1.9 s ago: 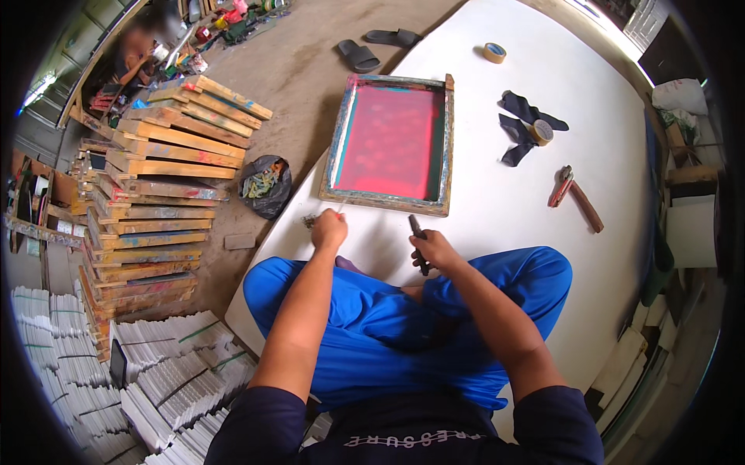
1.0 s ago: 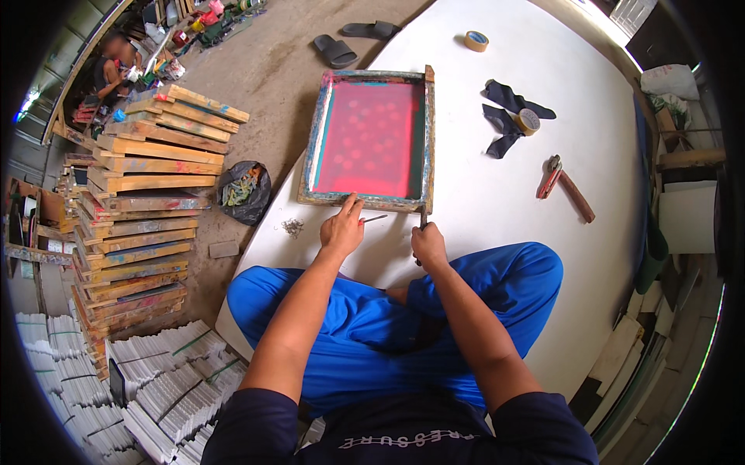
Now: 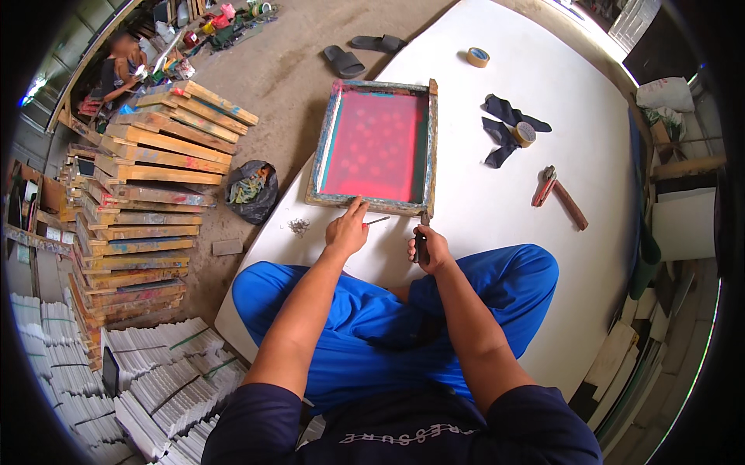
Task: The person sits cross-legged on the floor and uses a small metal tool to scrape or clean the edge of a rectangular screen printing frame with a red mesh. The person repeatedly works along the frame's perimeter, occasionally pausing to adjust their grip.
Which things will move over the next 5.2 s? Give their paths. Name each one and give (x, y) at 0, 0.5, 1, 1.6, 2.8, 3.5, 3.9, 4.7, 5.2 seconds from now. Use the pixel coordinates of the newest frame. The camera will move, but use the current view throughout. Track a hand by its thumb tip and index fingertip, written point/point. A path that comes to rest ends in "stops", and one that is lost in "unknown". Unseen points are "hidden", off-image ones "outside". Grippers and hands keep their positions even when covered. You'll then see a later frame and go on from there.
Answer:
dark metal pliers: (421, 238) (398, 252) (412, 241) (428, 235) (435, 236) (432, 231) (434, 229) (432, 229) (398, 245)
small red-handled screwdriver: (370, 222) (383, 229) (336, 217) (372, 224) (378, 226) (382, 226) (380, 224) (377, 222) (384, 231)
left hand: (366, 227)/(365, 203) (381, 231)/(383, 225) (331, 223)/(327, 223) (365, 227)/(366, 206) (372, 230)/(371, 208) (378, 230)/(372, 209) (377, 229)/(373, 207) (376, 226)/(373, 207) (379, 234)/(382, 228)
right hand: (420, 227)/(414, 232) (391, 252)/(392, 257) (404, 243)/(405, 243) (422, 234)/(425, 239) (429, 236)/(432, 243) (430, 234)/(435, 239) (428, 233)/(436, 236) (429, 231)/(436, 235) (394, 255)/(400, 251)

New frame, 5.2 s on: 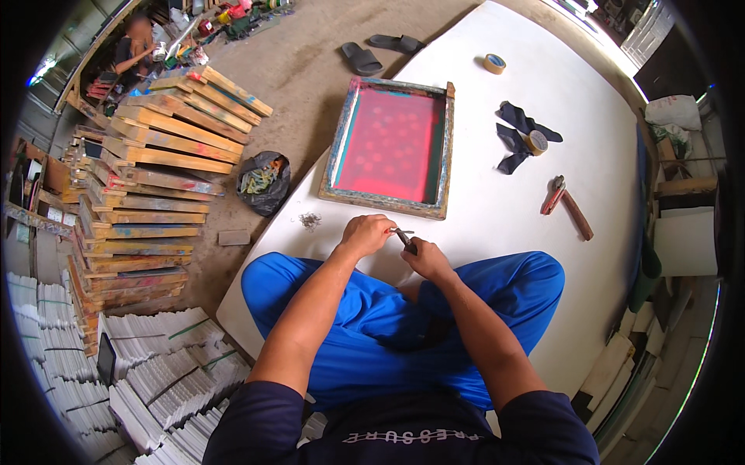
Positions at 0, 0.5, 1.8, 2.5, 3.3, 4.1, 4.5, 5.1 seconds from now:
dark metal pliers: (409, 244) (396, 256) (437, 235) (439, 232) (436, 228) (413, 231) (362, 233) (417, 239)
small red-handled screwdriver: (396, 230) (380, 234) (381, 228) (388, 224) (381, 221) (371, 208) (329, 206) (331, 207)
left hand: (391, 233)/(394, 227) (373, 235)/(371, 235) (376, 231)/(376, 217) (383, 228)/(379, 217) (382, 230)/(377, 218) (384, 213)/(382, 215) (346, 210)/(349, 213) (342, 213)/(330, 203)
right hand: (404, 254)/(410, 251) (393, 266)/(392, 264) (431, 227)/(431, 237) (437, 228)/(433, 239) (431, 228)/(434, 235) (404, 236)/(412, 240) (354, 240)/(359, 241) (407, 236)/(410, 243)

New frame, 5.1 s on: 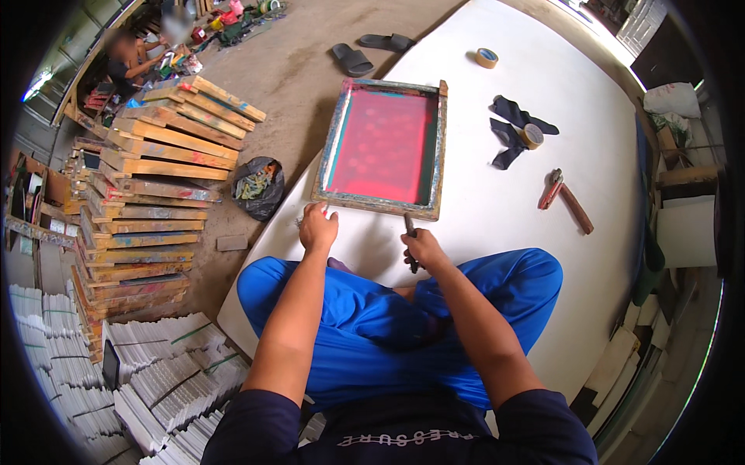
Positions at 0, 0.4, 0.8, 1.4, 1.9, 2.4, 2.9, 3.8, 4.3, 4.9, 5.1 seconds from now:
dark metal pliers: (412, 238) (437, 235) (437, 230) (436, 231) (384, 237) (373, 243) (438, 235) (441, 236) (436, 238) stops
small red-handled screwdriver: (325, 209) (368, 223) (369, 224) (364, 222) (360, 212) (307, 213) (352, 214) (360, 215) stops
left hand: (336, 215)/(324, 205) (365, 230)/(361, 209) (367, 231)/(362, 211) (369, 226)/(363, 211) (371, 217)/(372, 222) (323, 213)/(322, 220) (358, 214)/(352, 205) (364, 218)/(359, 210) stops
right hand: (402, 236)/(405, 243) (429, 234)/(433, 243) (431, 233)/(435, 241) (428, 232)/(433, 239) (378, 245)/(385, 249) (364, 247)/(367, 246) (428, 233)/(432, 242) (432, 234)/(436, 242) (427, 231)/(429, 241) (425, 224)/(426, 233) (427, 229)/(429, 239)

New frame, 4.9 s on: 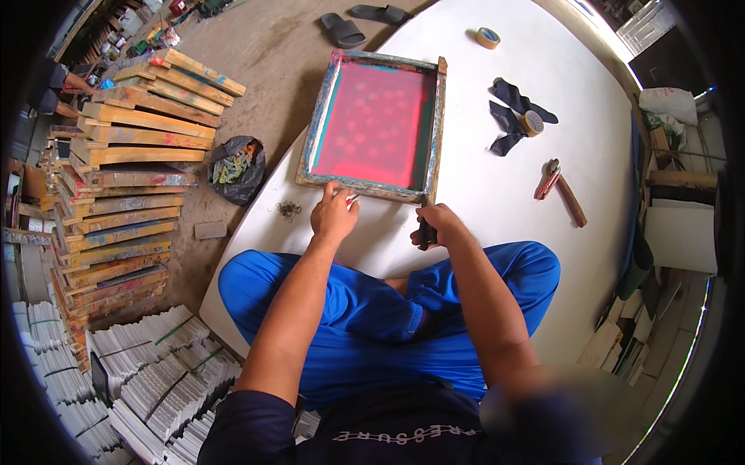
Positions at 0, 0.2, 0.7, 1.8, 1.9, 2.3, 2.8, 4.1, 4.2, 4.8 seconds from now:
dark metal pliers: (424, 224) (427, 223) (427, 222) (444, 215) (445, 214) (438, 212) (439, 216) (440, 214) (440, 214) (441, 208)
right hand: (417, 210)/(418, 218) (420, 215)/(421, 225) (420, 223)/(422, 229) (436, 210)/(438, 219) (435, 210)/(438, 219) (434, 214)/(438, 222) (429, 218)/(431, 221) (436, 219)/(445, 229) (436, 220)/(445, 229) (440, 214)/(445, 214)

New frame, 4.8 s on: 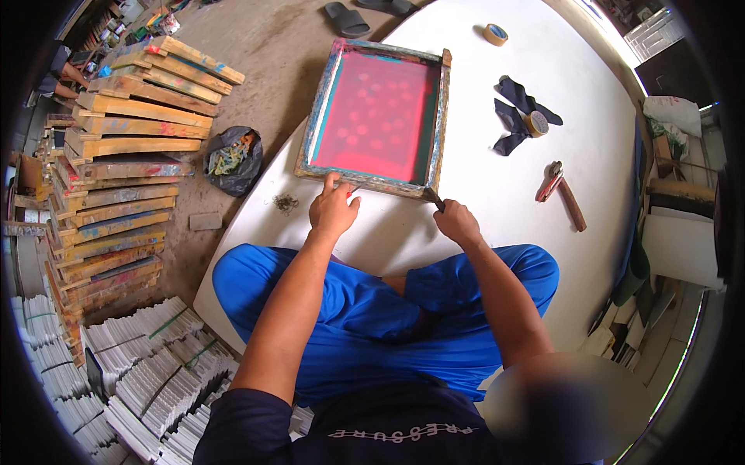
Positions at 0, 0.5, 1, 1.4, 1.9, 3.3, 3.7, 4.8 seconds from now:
dark metal pliers: (441, 206) (438, 210) (444, 205) (440, 204) (438, 206) (366, 235) (394, 232) (430, 220)
small red-handled screwdriver: (350, 193) (345, 196) (348, 193) (347, 194) (346, 193) (290, 191) (275, 190) (344, 195)
left hand: (357, 200)/(350, 191) (354, 201)/(347, 193) (356, 200)/(349, 191) (356, 200)/(348, 191) (355, 198)/(346, 190) (299, 190)/(295, 200) (288, 187)/(283, 200) (348, 199)/(343, 187)
right hand: (440, 212)/(445, 213) (434, 216)/(439, 215) (441, 214)/(445, 212) (441, 211)/(444, 211) (435, 211)/(439, 210) (357, 232)/(351, 229) (384, 236)/(387, 241) (426, 204)/(426, 216)

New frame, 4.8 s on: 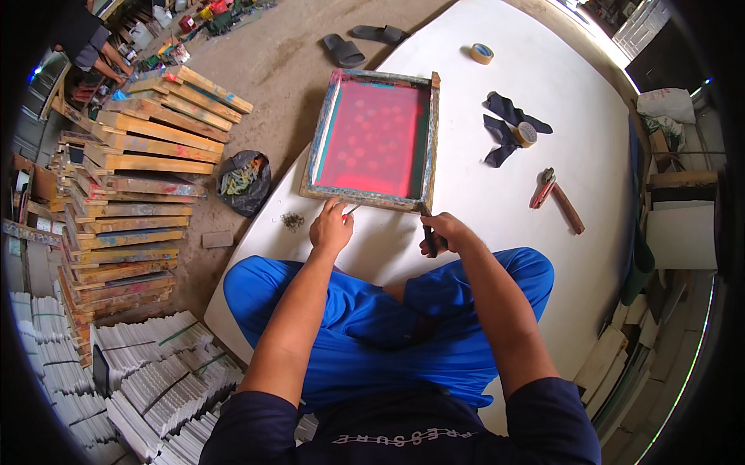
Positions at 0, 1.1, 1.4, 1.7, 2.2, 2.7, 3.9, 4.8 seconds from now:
dark metal pliers: (428, 234) (428, 218) (426, 220) (386, 230) (337, 234) (347, 232) (420, 224) (417, 229)
small red-handled screwdriver: (347, 213) (363, 217) (362, 213) (351, 209) (306, 211) hidden hidden hidden
left hand: (351, 216)/(346, 206) (357, 224)/(355, 202) (359, 219)/(357, 200) (366, 211)/(362, 209) (317, 218)/(315, 222) (287, 215)/(282, 215) (351, 206)/(343, 185) (349, 203)/(342, 183)
right hand: (423, 218)/(425, 231) (422, 221)/(428, 230) (420, 221)/(427, 230) (381, 237)/(391, 239) (335, 245)/(345, 241) (342, 242)/(350, 242) (413, 222)/(418, 234) (413, 221)/(410, 230)

